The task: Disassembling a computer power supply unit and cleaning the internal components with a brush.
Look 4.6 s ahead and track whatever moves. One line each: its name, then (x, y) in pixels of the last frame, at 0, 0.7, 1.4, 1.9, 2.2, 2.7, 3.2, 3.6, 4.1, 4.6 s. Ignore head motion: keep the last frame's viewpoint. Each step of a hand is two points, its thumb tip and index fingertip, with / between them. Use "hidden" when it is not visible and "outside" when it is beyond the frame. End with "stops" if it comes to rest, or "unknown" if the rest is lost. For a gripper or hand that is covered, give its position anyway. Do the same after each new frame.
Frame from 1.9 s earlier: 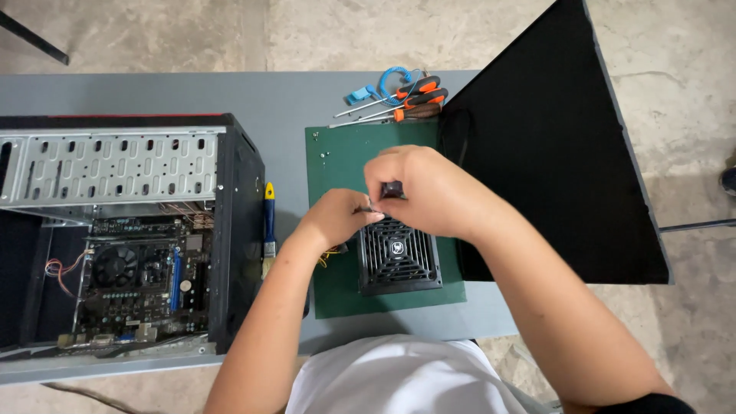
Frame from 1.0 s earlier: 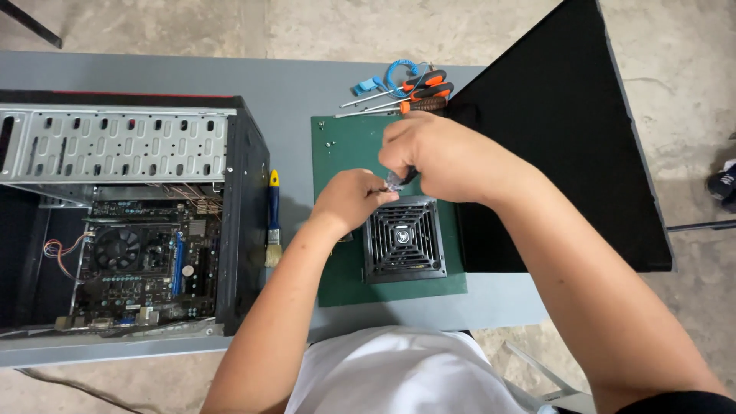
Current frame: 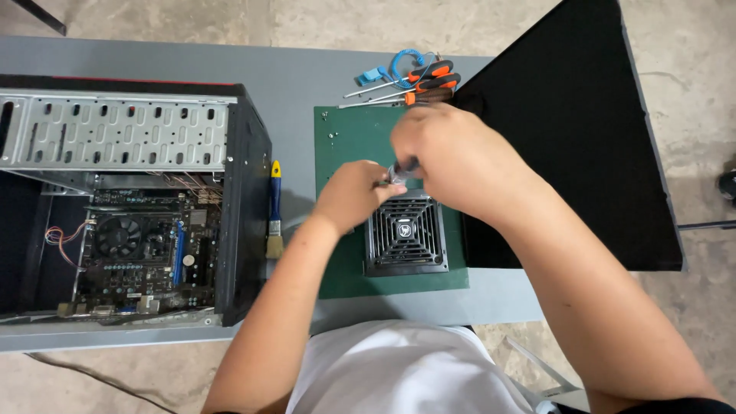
screwdriver with clear and black handle: (401, 171) (405, 156) (407, 153) (412, 156) (417, 155) (444, 142) (453, 157) (525, 143) (458, 191) (448, 205)
left hand: (402, 189)/(392, 187) (411, 191)/(388, 187) (401, 180)/(383, 184) (413, 188)/(389, 178) (412, 181)/(387, 181) (404, 170)/(396, 158) (368, 155)/(362, 190) (339, 168)/(346, 191) (328, 233)/(334, 232) (313, 192)/(329, 182)
right hand: (420, 171)/(413, 170) (401, 162)/(412, 135) (395, 171)/(396, 114) (400, 158)/(408, 121) (405, 160)/(409, 107) (437, 121)/(464, 92) (449, 135)/(488, 110) (548, 121)/(596, 104) (461, 223)/(469, 216) (454, 270)/(451, 238)

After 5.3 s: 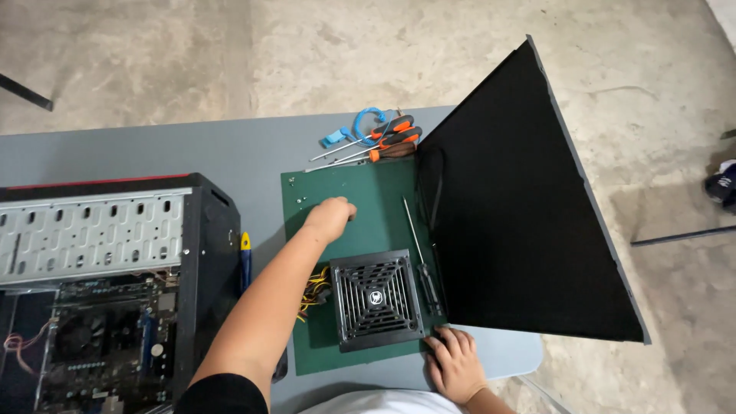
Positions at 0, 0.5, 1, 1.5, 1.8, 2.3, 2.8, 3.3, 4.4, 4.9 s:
black power supply cover with grille: (375, 298) (375, 298) (375, 298) (375, 298) (375, 298) (375, 298) (375, 298) (375, 298) (385, 283) (291, 220)
left hand: (328, 223)/(347, 221) (326, 216)/(351, 216) (330, 214)/(354, 212) (336, 200)/(340, 190) (306, 240)/(305, 237) (296, 272)/(304, 275) (296, 261)/(302, 257) (388, 353)/(384, 264) (390, 340)/(402, 235) (232, 214)/(274, 191)

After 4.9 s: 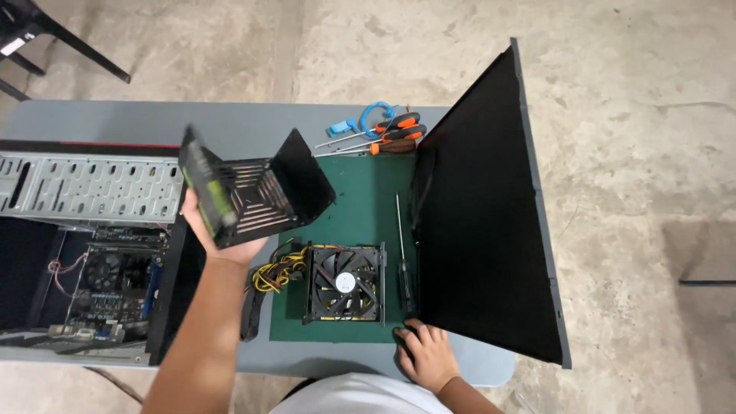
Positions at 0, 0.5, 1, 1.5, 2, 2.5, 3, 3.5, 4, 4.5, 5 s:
black power supply cover with grille: (255, 193) (305, 202) (349, 146) (375, 142) stops
blue and yellow paintbrush: (238, 249) (238, 249) (238, 249) (238, 249) (238, 249) (238, 249) (238, 249) (238, 249) (238, 249) (240, 242) (368, 269)
left hand: (195, 179)/(236, 164) (254, 207)/(274, 197) (323, 143)/(337, 136) (362, 164)/(367, 161) (370, 164)/(373, 169) (356, 198)/(361, 192) (290, 261)/(289, 248) (310, 304)/(301, 304) (290, 289)/(281, 308) (236, 267)/(237, 265) (336, 299)/(334, 286)
right hand: (399, 349)/(399, 330) (401, 352)/(400, 332) (401, 352)/(401, 334) (400, 352)/(400, 334) (400, 351)/(400, 331) (402, 349)/(400, 330) (396, 350)/(395, 331) (390, 345)/(398, 310) (379, 353)/(387, 318) (389, 350)/(384, 337) (349, 282)/(356, 261)

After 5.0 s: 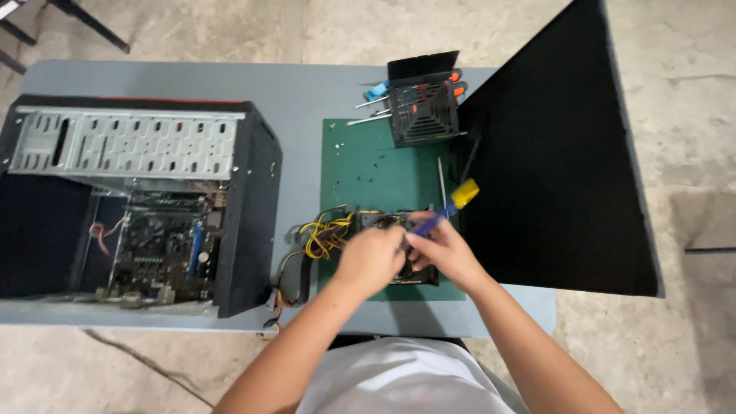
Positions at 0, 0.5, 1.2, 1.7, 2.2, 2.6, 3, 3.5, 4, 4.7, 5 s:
black cooling fan: (405, 245) (397, 246) (399, 237) (400, 214) (391, 185) (391, 182) (388, 176) (395, 170) (396, 169) (395, 182) (395, 184)
blue and yellow paintbrush: (430, 224) (428, 225) (444, 212) (495, 219) (470, 234) (416, 227) (423, 212) (417, 232) (415, 239) (437, 135) (433, 138)
left hand: (402, 253)/(398, 241) (380, 285)/(400, 212) (388, 275)/(406, 209) (392, 248)/(398, 198) (383, 170)/(377, 168) (380, 175)/(361, 170) (368, 186)/(353, 166) (367, 169)/(363, 160) (370, 165)/(367, 153) (371, 192)/(369, 175) (377, 195)/(370, 180)
right hand: (409, 238)/(412, 219) (415, 226)/(417, 218) (431, 214)/(433, 207) (478, 217)/(479, 210) (461, 228)/(458, 228) (408, 230)/(408, 219) (408, 217)/(411, 210) (403, 227)/(400, 222) (403, 233)/(401, 230) (431, 140)/(430, 127) (429, 146)/(432, 130)

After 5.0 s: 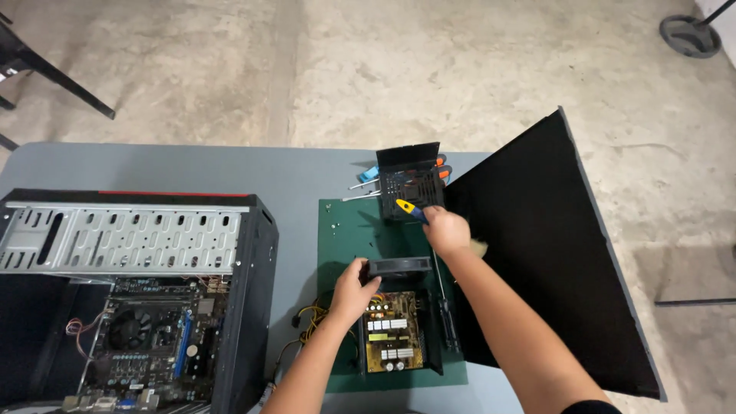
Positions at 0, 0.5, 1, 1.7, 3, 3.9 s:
black power supply cover with grille: (411, 186) (385, 217) stops
blue and yellow paintbrush: (428, 220) (418, 245) (466, 258) (411, 302) (379, 346) (380, 352)
left hand: (381, 281)/(373, 266) (383, 285)/(375, 270) (381, 275)/(361, 264) (356, 338)/(347, 315) (366, 374)/(358, 353) (369, 375)/(359, 353)
right hand: (424, 228)/(427, 213) (407, 253)/(414, 248) (450, 255)/(448, 246) (406, 303)/(406, 298) (373, 363)/(367, 357) (369, 364)/(367, 357)

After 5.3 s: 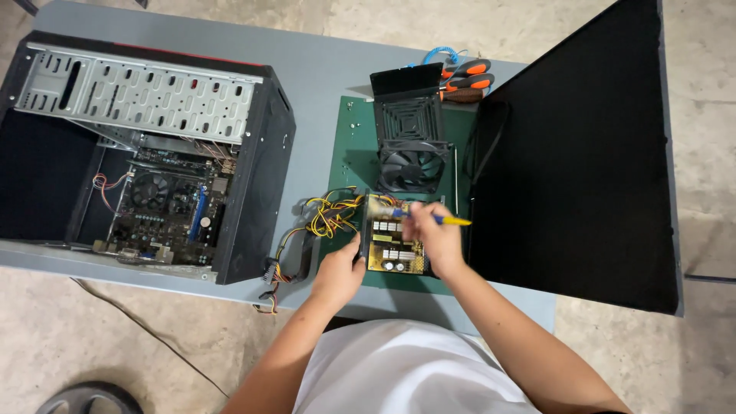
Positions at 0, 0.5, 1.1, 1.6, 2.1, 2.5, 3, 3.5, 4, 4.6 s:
blue and yellow paintbrush: (423, 216) (395, 251) (382, 237) (377, 238) (374, 229) (389, 277) (401, 272) (375, 282) (411, 248) (425, 240)
left hand: (365, 261)/(360, 235) (363, 263)/(358, 235) (363, 267)/(357, 236) (374, 217)/(368, 188) (366, 217)/(368, 185) (370, 210)/(364, 177) stops
right hand: (413, 205)/(415, 221) (383, 248)/(387, 254) (373, 245)/(377, 235) (366, 250)/(373, 242) (366, 231)/(364, 223) (378, 276)/(380, 271) (392, 271)/(396, 264) (367, 286)/(372, 283) (405, 253)/(407, 244) (412, 241)/(418, 237)

